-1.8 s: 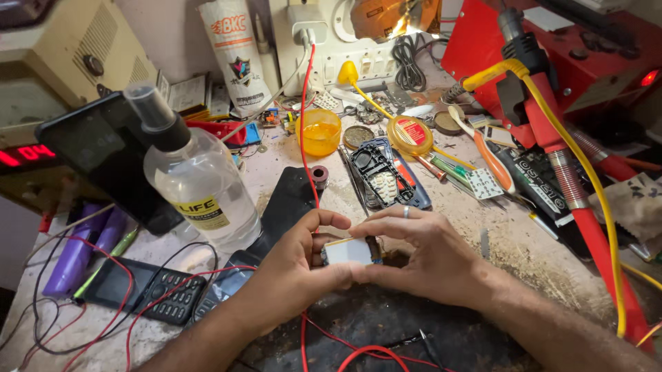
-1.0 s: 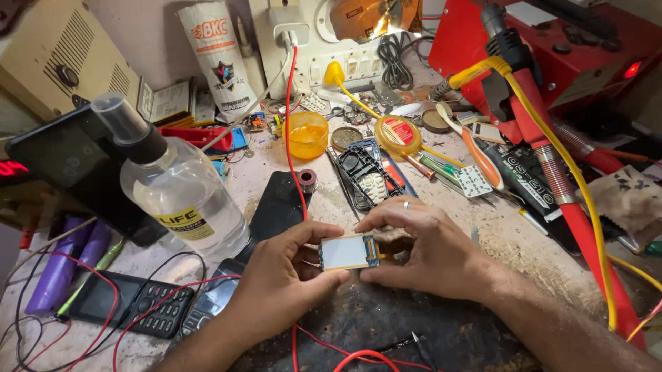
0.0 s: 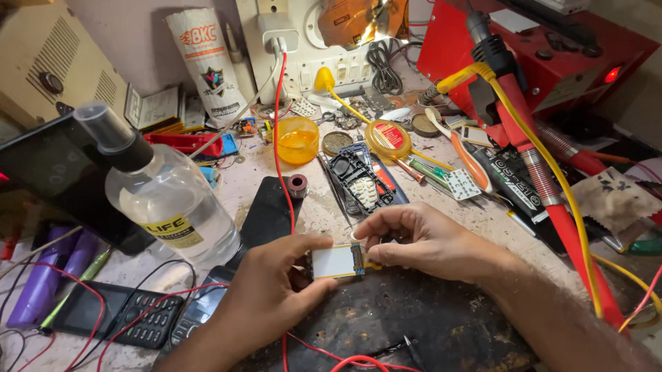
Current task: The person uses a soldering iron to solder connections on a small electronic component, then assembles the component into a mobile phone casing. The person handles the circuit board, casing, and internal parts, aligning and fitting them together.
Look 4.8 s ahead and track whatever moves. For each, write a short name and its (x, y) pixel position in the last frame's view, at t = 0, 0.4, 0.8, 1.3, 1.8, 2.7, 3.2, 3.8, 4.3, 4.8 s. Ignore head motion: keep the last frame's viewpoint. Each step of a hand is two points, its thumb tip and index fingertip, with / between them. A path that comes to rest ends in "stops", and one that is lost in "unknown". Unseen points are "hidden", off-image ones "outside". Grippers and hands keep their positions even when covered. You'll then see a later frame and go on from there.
phone circuit board with LCD screen: (339, 261) (345, 269) (345, 271) (347, 268) (348, 269) (365, 264) (382, 262) (400, 257) (387, 267) (384, 267)
left hand: (333, 285)/(332, 243) (335, 300)/(332, 252) (337, 298)/(327, 256) (342, 285)/(328, 242) (346, 297)/(337, 233) (377, 292)/(361, 225) (380, 291)/(363, 210) (389, 291)/(378, 206) (394, 294)/(373, 227) (383, 290)/(374, 260)
right hand: (370, 255)/(356, 241) (362, 291)/(352, 248) (363, 291)/(352, 250) (362, 290)/(349, 250) (364, 291)/(349, 249) (376, 296)/(348, 233) (401, 299)/(359, 238) (413, 286)/(387, 241) (418, 283)/(380, 242) (412, 283)/(376, 247)

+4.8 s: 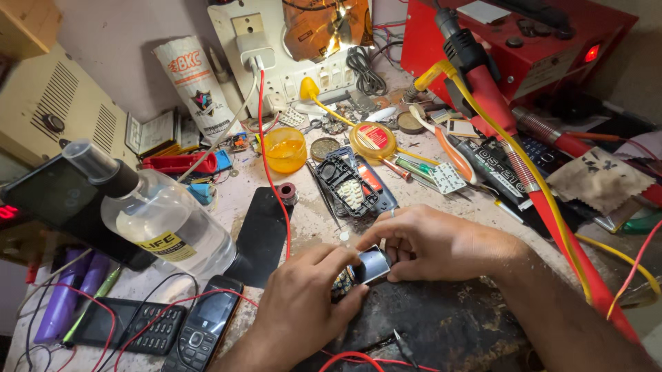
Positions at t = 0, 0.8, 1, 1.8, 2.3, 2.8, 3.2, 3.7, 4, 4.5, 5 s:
phone circuit board with LCD screen: (364, 269) (349, 264) (351, 249) (347, 253) (346, 256) (345, 257) (348, 261) (347, 268) (348, 260) (327, 249) (319, 245)
left hand: (363, 291)/(354, 262) (344, 243)/(367, 255) (353, 258)/(365, 252) (347, 256)/(356, 250) (345, 253)/(357, 246) (346, 256)/(357, 249) (349, 259)/(362, 250) (353, 269)/(361, 256) (345, 261)/(358, 252) (326, 241)/(328, 236) (317, 233)/(325, 224)
right hand: (392, 282)/(355, 249) (374, 237)/(367, 230) (370, 236)/(365, 225) (364, 233)/(365, 224) (371, 259)/(349, 220) (368, 256)/(345, 215) (372, 271)/(335, 215) (373, 283)/(342, 242) (378, 282)/(346, 216) (361, 225)/(369, 184) (356, 218)/(368, 187)

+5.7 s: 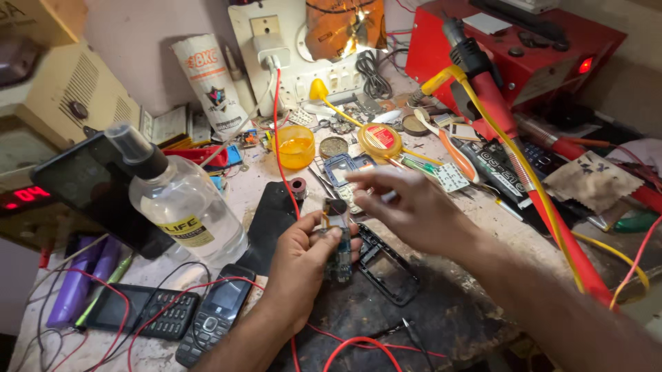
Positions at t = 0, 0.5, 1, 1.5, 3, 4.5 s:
phone circuit board with LCD screen: (338, 240) (336, 233) (327, 221) (338, 222) (319, 211) (323, 219)
white keypad dome sheet: (451, 177) (451, 177) (451, 177) (451, 177) (451, 177) (372, 175)
left hand: (338, 230)/(345, 218) (335, 227)/(345, 210) (322, 215)/(333, 200) (326, 216)/(336, 204) (323, 222)/(306, 180) (324, 231)/(320, 192)
right hand: (359, 202)/(352, 185) (349, 210)/(338, 196) (345, 213)/(339, 207) (350, 212)/(352, 201) (383, 179)/(374, 168) (384, 178)/(378, 160)

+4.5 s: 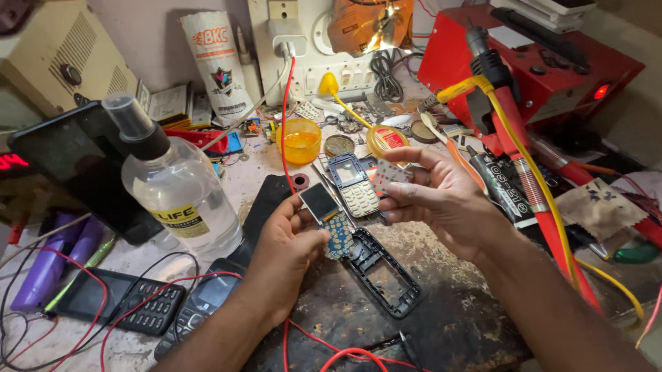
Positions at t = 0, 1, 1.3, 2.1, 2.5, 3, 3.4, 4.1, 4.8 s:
white keypad dome sheet: (389, 178) (337, 234) stops
left hand: (330, 232)/(327, 191) (311, 214)/(317, 197) (324, 235)/(322, 192) (326, 227)/(325, 189) (327, 228)/(325, 189) (331, 230)/(327, 188) (333, 233)/(326, 188) stops
right hand: (398, 182)/(392, 163) (357, 228)/(356, 233) (358, 225)/(358, 228) (359, 227)/(362, 230) (359, 228)/(362, 230) (358, 229)/(361, 231) (357, 228)/(360, 232) (355, 232)/(362, 233) (354, 233)/(361, 234)

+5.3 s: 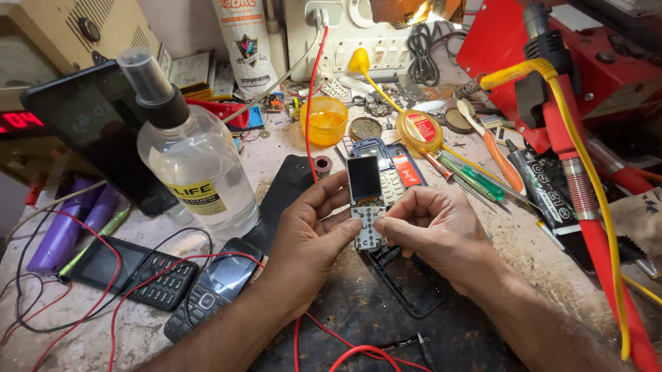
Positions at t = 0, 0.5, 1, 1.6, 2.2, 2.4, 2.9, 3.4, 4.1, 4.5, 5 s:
phone circuit board with LCD screen: (366, 203) (366, 203) (366, 203) (367, 203) (367, 204) (371, 206) (367, 203) (351, 192) stops
white keypad dome sheet: (369, 226) (369, 226) (369, 227) (370, 228) (370, 229) (372, 230) (370, 227) (359, 213) stops
left hand: (359, 223)/(356, 174) (359, 223)/(355, 176) (357, 225)/(356, 175) (359, 225)/(354, 174) (359, 225)/(356, 178) (360, 227)/(357, 175) (364, 223)/(357, 177) (349, 209)/(334, 168) stops
right hand: (381, 223)/(387, 224) (382, 223)/(386, 214) (390, 217)/(386, 213) (390, 212)/(386, 215) (385, 214)/(382, 215) (390, 213)/(388, 217) (387, 212)/(384, 217) (375, 235)/(370, 202) (379, 225)/(371, 208) stops

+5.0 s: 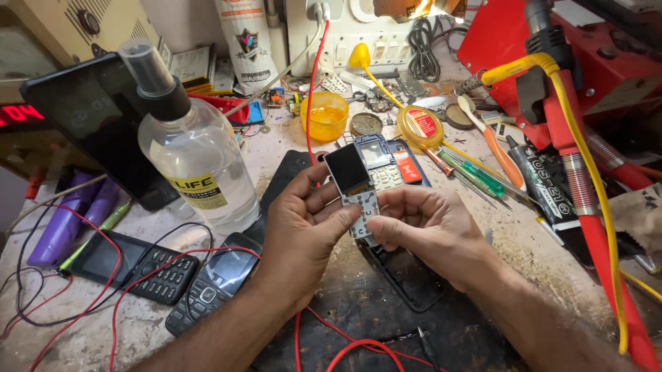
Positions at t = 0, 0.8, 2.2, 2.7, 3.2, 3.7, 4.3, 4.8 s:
phone circuit board with LCD screen: (354, 191) (360, 199) (353, 195) (362, 195) (399, 228) (403, 262) (392, 267) (397, 281)
black phone casing frame: (405, 275) (405, 275) (405, 275) (405, 275) (405, 275) (405, 275) (394, 270) (398, 289)
white keypad dome sheet: (362, 214) (368, 222) (362, 218) (371, 212) (412, 246) (416, 281) (404, 286) (405, 284)
left hand: (354, 209)/(339, 165) (362, 217)/(355, 174) (354, 212)/(343, 167) (346, 189)/(349, 180) (361, 206)/(384, 212) (379, 239)/(375, 237) (373, 243)/(357, 227) (395, 315)/(415, 261)
right hand: (378, 223)/(373, 206) (386, 212)/(378, 207) (380, 223)/(371, 209) (372, 223)/(376, 188) (404, 264)/(411, 214) (405, 297)/(432, 235) (398, 326)/(433, 269) (417, 320)/(418, 264)

